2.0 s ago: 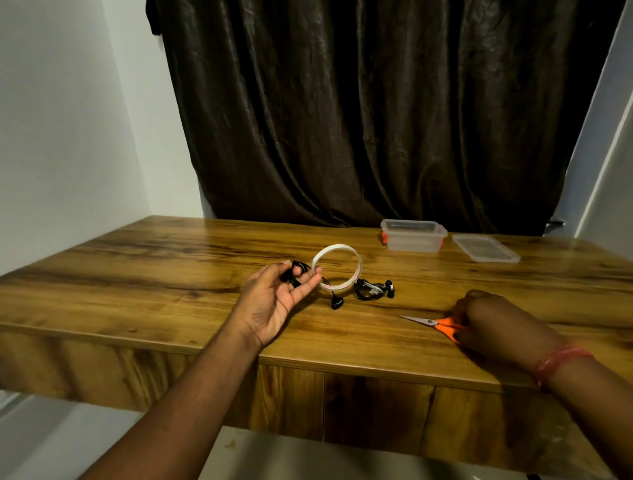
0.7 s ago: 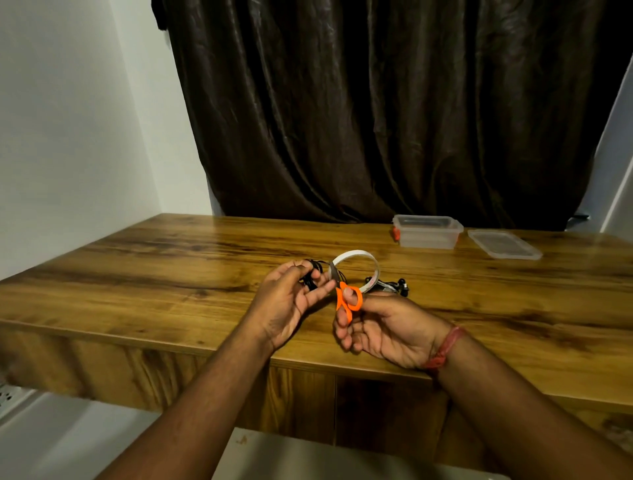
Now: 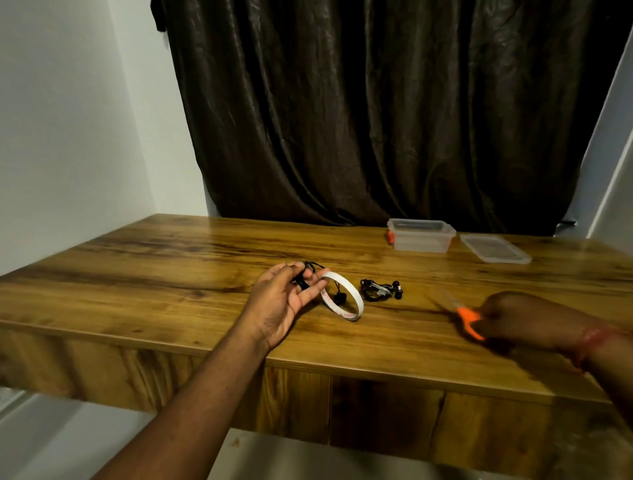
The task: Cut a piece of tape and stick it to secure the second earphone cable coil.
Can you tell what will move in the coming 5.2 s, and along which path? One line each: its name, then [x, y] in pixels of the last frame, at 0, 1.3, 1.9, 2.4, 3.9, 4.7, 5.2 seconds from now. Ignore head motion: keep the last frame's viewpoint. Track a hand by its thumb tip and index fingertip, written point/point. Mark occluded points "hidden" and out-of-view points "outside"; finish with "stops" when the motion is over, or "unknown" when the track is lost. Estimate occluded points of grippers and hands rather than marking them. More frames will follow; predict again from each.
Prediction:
orange-handled scissors: [467, 317] [526, 318] stops
white tape roll: [341, 295] [345, 302] [449, 298] [469, 305] [477, 308] stops
coiled black earphones: [306, 276] [310, 277] [310, 281] [314, 286] [336, 299] stops
left hand: [302, 267]/[306, 269] [306, 269]/[310, 274] [302, 267]/[308, 272] [308, 271]/[313, 275] [337, 293]/[339, 300] [331, 283]/[338, 298] [336, 285]/[345, 305]
right hand: [458, 334]/[481, 347] [354, 308]/[350, 293] [453, 307]/[441, 301] [469, 312]/[458, 302] [343, 302]/[354, 297] [363, 283]/[367, 285] [354, 286]/[354, 289]

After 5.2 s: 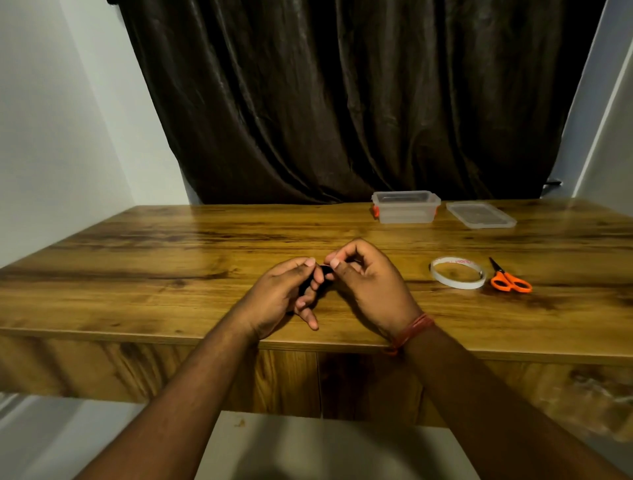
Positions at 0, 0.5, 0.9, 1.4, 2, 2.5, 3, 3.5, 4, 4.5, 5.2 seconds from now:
left hand: [315, 262]/[325, 281] [316, 265]/[320, 267] [318, 271]/[317, 268] [312, 269]/[315, 271] [321, 277]/[311, 274] [318, 275]/[311, 274] [319, 277]/[313, 275] [317, 275]/[311, 276] [317, 273]/[312, 276] [316, 269]/[307, 268] [320, 273]/[314, 271]
right hand: [334, 261]/[333, 264] [331, 263]/[331, 265] [335, 260]/[335, 263] [335, 260]/[335, 263] [334, 261]/[334, 264] [338, 266]/[331, 263] [336, 277]/[329, 269] [328, 280]/[325, 272] [318, 285]/[321, 268] [327, 282]/[319, 266] [327, 276]/[326, 265]

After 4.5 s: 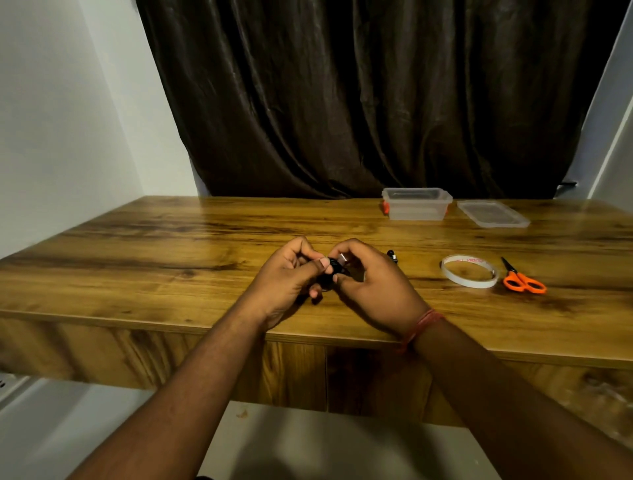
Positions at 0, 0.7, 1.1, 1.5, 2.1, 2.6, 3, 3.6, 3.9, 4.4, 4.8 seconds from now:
left hand: [326, 263]/[317, 262] [330, 267]/[324, 264] [335, 270]/[329, 266] [331, 268]/[327, 270] [332, 267]/[329, 269] [325, 265]/[318, 265] [322, 261]/[313, 261] [326, 265]/[317, 261] stops

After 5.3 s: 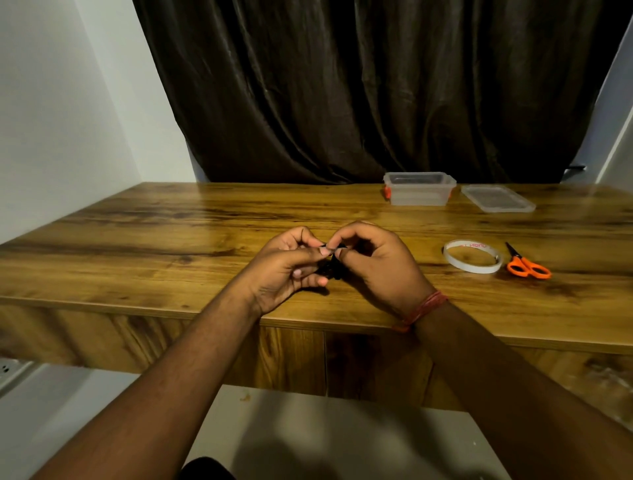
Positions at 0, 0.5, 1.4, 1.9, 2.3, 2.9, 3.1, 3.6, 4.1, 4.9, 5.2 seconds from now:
left hand: [331, 256]/[317, 247] [331, 254]/[319, 246] [327, 254]/[319, 244] [331, 255]/[325, 251] [335, 262]/[330, 260] [336, 265]/[333, 260] [335, 263]/[330, 260] [334, 255]/[329, 256] [325, 254]/[321, 251] [321, 250]/[319, 250] [326, 253]/[323, 253]
right hand: [336, 250]/[329, 248] [340, 252]/[334, 254] [333, 254]/[342, 238] [333, 252]/[329, 237] [339, 249]/[333, 240] [344, 247]/[342, 230] [344, 246]/[344, 229] [344, 245]/[338, 226] [335, 258]/[321, 233] [333, 252]/[331, 252] [332, 253]/[335, 256]

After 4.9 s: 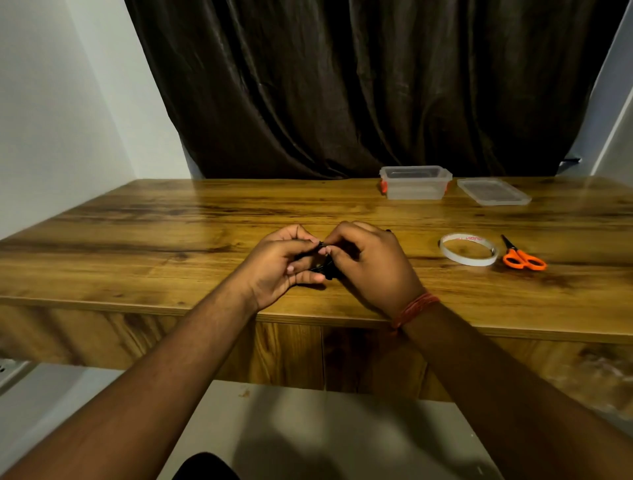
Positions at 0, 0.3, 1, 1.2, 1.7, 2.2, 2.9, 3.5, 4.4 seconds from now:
coiled black earphones: [325, 264] [324, 264] [325, 254] [335, 258] [335, 247] [336, 257] [331, 262] [331, 261] [336, 260]
left hand: [318, 244]/[315, 245] [323, 248]/[320, 247] [315, 235]/[314, 233] [327, 241]/[327, 235] [319, 240]/[321, 228] [328, 244]/[327, 240] [327, 248]/[325, 246] [328, 248]/[322, 244] [324, 252]/[339, 244]
right hand: [329, 246]/[327, 246] [329, 248]/[331, 250] [329, 241]/[333, 232] [336, 237]/[331, 232] [343, 240]/[343, 225] [339, 242]/[340, 231] [339, 246]/[340, 231] [339, 245]/[342, 231] [344, 240]/[349, 228]

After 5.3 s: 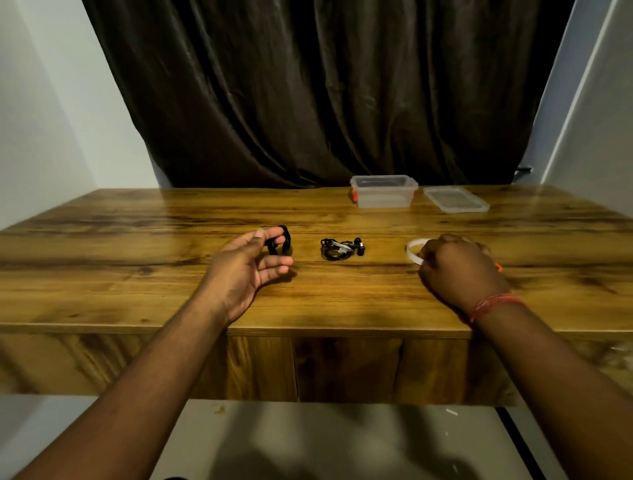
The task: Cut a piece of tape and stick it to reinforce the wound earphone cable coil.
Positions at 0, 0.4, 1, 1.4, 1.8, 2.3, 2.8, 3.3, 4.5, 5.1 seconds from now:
white tape roll: [423, 252] [331, 243] [308, 249] [311, 253] stops
coiled black earphones: [279, 240] [285, 235] [277, 238] [277, 246] [275, 254] [278, 248] [277, 255] [282, 238] [293, 242] [290, 241]
left hand: [263, 235]/[282, 233] [304, 255]/[298, 235] [287, 249]/[287, 238] [286, 246]/[291, 242] [285, 250]/[288, 252] [289, 243]/[291, 246] [287, 254]/[288, 255] [280, 238]/[286, 241] [289, 241]/[294, 248] [287, 249]/[286, 249]
right hand: [423, 264]/[420, 254] [336, 264]/[327, 257] [323, 264]/[312, 262] [324, 262]/[314, 262] [325, 261]/[316, 260] [327, 258]/[320, 259] [326, 260]/[317, 261] [332, 253]/[323, 255] [338, 252]/[329, 255] [339, 255]/[331, 255]

